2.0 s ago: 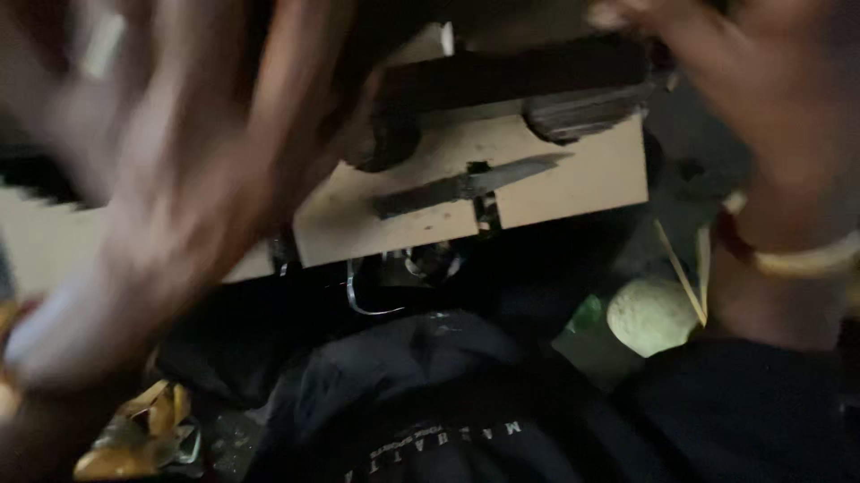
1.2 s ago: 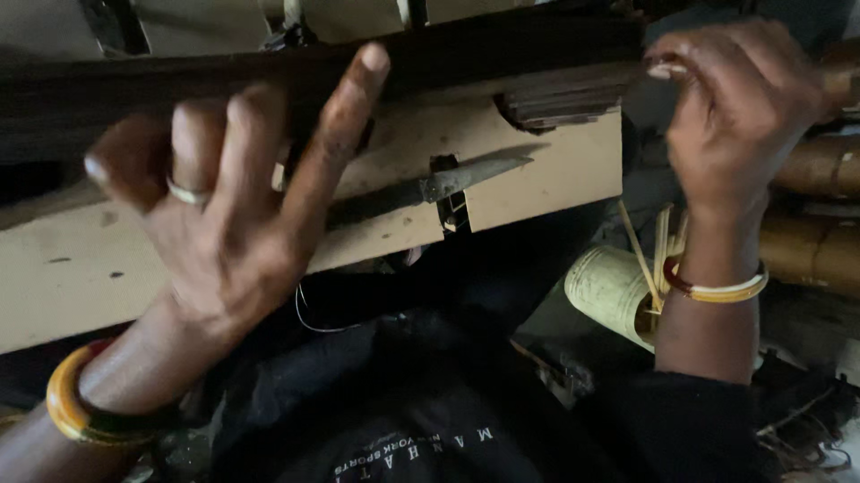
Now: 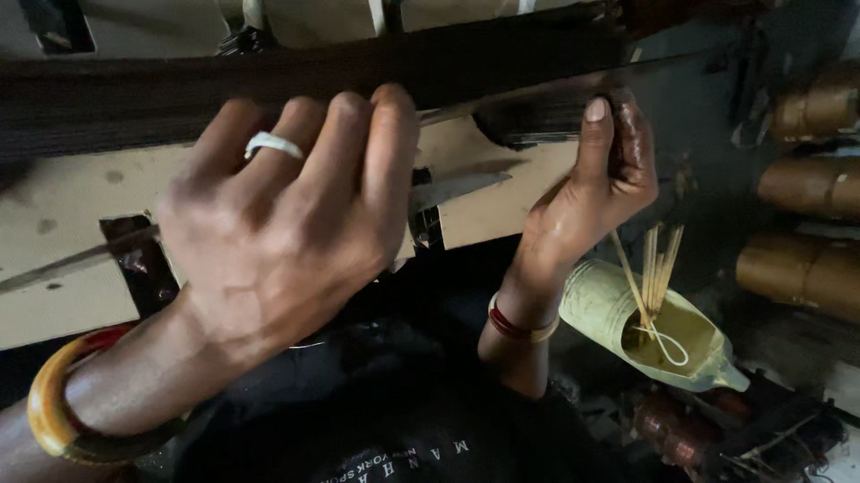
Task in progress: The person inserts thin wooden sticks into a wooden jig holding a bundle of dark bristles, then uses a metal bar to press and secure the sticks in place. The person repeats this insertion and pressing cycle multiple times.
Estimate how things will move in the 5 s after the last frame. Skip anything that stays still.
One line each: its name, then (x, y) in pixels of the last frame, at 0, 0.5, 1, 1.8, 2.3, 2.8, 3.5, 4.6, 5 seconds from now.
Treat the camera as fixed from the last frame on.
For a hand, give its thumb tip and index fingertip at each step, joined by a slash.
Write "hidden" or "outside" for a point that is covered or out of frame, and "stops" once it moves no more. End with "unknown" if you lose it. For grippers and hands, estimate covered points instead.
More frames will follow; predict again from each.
thin grey pointed metal strip: (423, 121) (442, 111) (338, 145) (316, 130) (311, 120) (222, 137) (238, 118) (238, 91) (238, 91)
left hand: (352, 104)/(355, 100) (367, 85)/(383, 82) (421, 101)/(424, 82) (388, 87)/(400, 58) (184, 128)/(178, 133) (182, 142)/(174, 164) (182, 142)/outside outside outside
right hand: (602, 110)/(595, 112) (599, 118)/(601, 131) (595, 118)/(602, 131) (662, 127)/(750, 122) unknown

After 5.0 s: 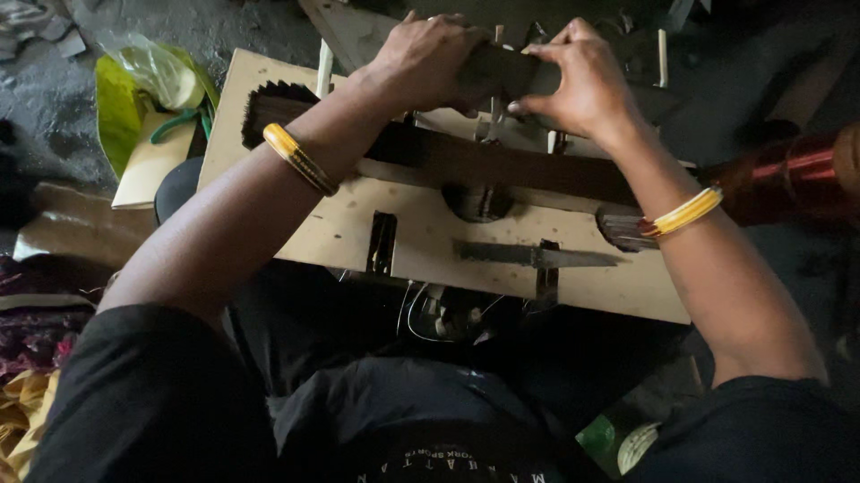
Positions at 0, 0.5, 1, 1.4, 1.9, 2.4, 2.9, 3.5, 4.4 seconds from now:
thin grey pointed metal strip: (504, 74) (532, 48) (481, 269) (445, 295) (443, 221) (427, 183) (445, 191) (448, 200) (454, 195)
left hand: (477, 106)/(474, 46) (492, 80)/outside (454, 289)/(484, 262) (326, 248)/(355, 243) (225, 122)/(218, 124) (211, 92)/(212, 101) (204, 92)/(159, 68) (264, 164)/(249, 162) (263, 163)/(251, 163)

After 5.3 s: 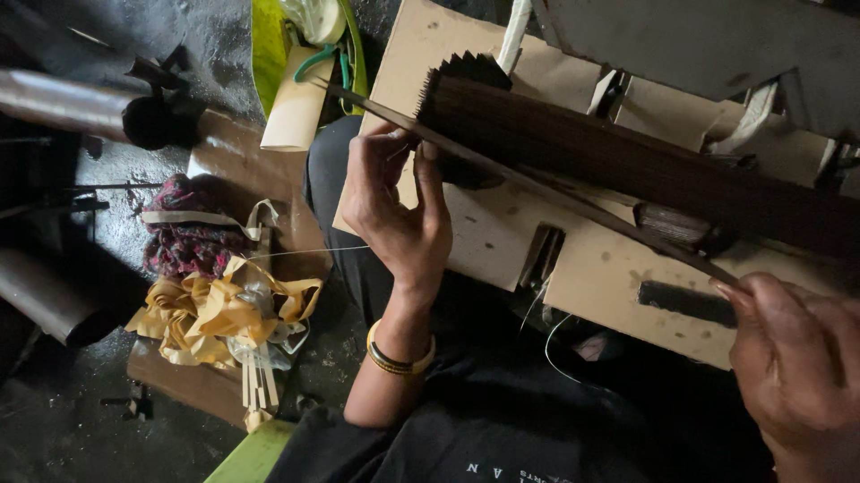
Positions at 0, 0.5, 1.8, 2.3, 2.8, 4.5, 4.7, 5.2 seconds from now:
thin grey pointed metal strip: (611, 224) (657, 198) (670, 213) (652, 200) (673, 201) (684, 202) hidden hidden
thin grey pointed metal strip: hidden hidden hidden hidden hidden (847, 94) (790, 225) (718, 253)
left hand: (424, 141)/(408, 138) (436, 128)/(361, 101) (682, 218)/(726, 188) (700, 205)/(748, 176) unknown
right hand: (734, 294)/(760, 278) (759, 256)/(792, 220) outside (812, 250)/outside (826, 264)/(858, 184) unknown

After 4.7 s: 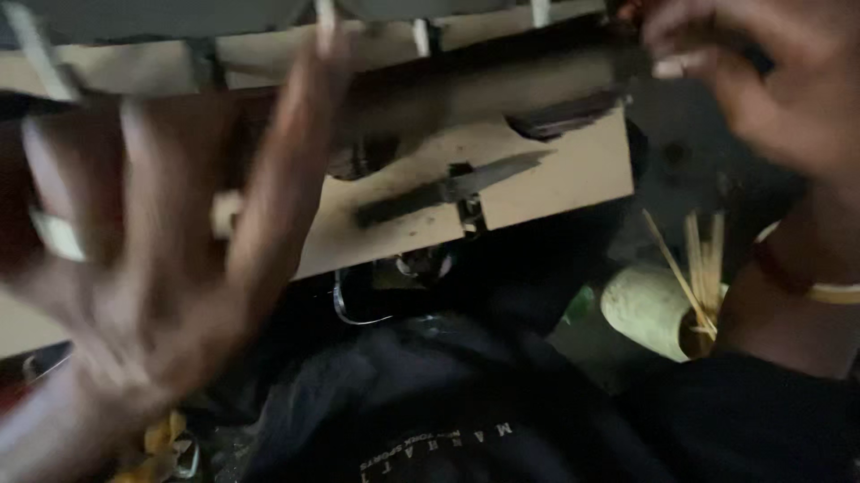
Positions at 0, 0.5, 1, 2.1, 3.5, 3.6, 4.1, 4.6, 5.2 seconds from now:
knife with dark taped handle: (454, 188) (454, 188) (454, 188) (454, 188) (428, 200) (433, 209) (578, 146) (544, 159) (506, 198)
thin grey pointed metal strip: (356, 114) (362, 162) (392, 150) (330, 161) (306, 147) (302, 150) (320, 170) (305, 172) (299, 160)
left hand: (303, 148)/(328, 74) (339, 168)/(396, 121) (351, 152)/(392, 100) (346, 132)/(334, 146) (312, 121)/(305, 90) (316, 130)/(309, 101) (306, 134)/(303, 143) (311, 136)/(296, 145) (319, 127)/(312, 104)
right hand: (648, 42)/(639, 39) (657, 59)/(643, 63) (669, 55)/(653, 67) (642, 76)/(611, 77) (442, 217)/(426, 187) (456, 217)/(439, 193) (581, 134)/(597, 104) (535, 148)/(574, 131) (555, 211)/(539, 181)

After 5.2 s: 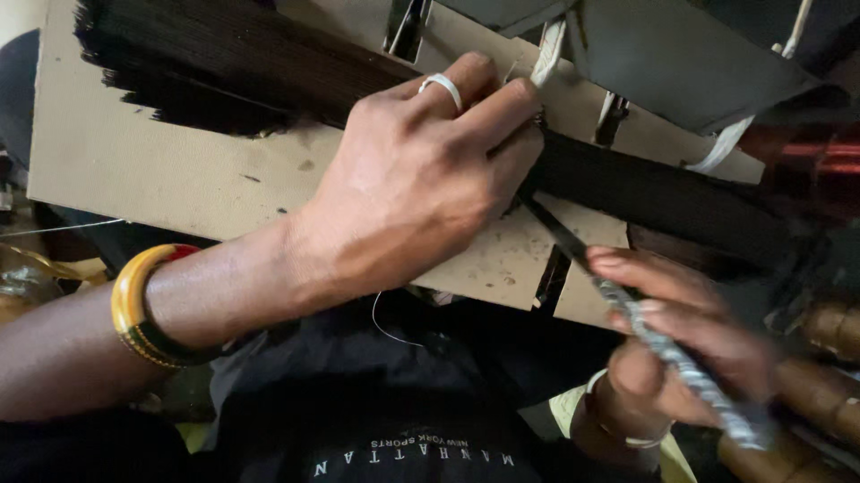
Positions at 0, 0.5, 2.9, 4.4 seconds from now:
knife with dark taped handle: (638, 322) (542, 255) (530, 253) (530, 253)
thin grey pointed metal strip: (437, 154) (454, 135) (493, 136) hidden
thin grey pointed metal strip: hidden hidden (654, 4) (429, 141)
left hand: (504, 154)/(517, 132) (484, 126)/(529, 97) unknown
right hand: (688, 369)/(685, 329) (516, 274)/(517, 233) (657, 106)/(810, 4) (530, 223)/(537, 212)

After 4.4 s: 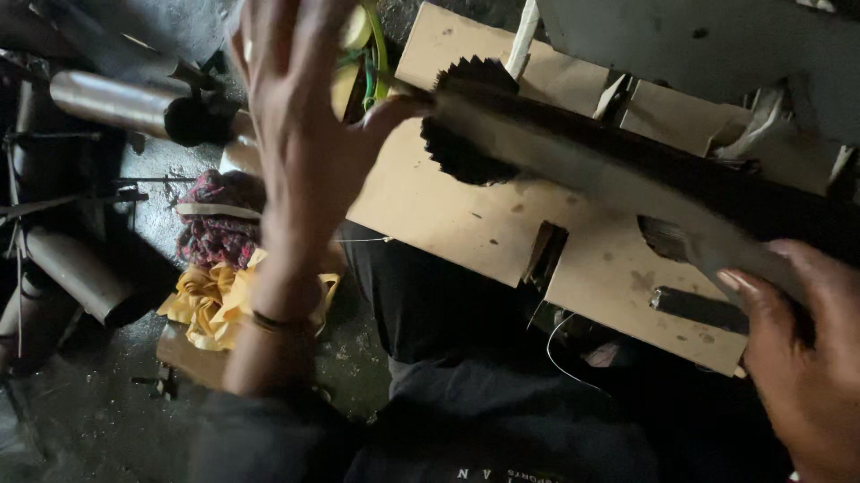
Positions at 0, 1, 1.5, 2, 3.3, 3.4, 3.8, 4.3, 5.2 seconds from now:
knife with dark taped handle: (719, 314) (719, 314) (719, 314) (719, 314) (719, 314) (719, 314) (719, 314) (737, 316) outside
thin grey pointed metal strip: (645, 195) (635, 204) (637, 201) (654, 206) (696, 227) (725, 234) (696, 220) (714, 218) (738, 243)
left hand: (386, 65)/(362, 48) (432, 152)/(416, 138) (434, 152)/(416, 135) (438, 152)/(415, 136) (584, 192)/(590, 149) (690, 222)/(724, 184) (723, 233)/(768, 201) (714, 214)/(746, 180) (712, 222)/(723, 224)
right hand: (741, 286)/(750, 275) (742, 288)/(745, 286) (735, 278)/(749, 268) (752, 275)/(786, 252) (800, 262)/(857, 263) (823, 256)/(859, 263) (855, 252)/(857, 280) (720, 327)/(741, 295) outside

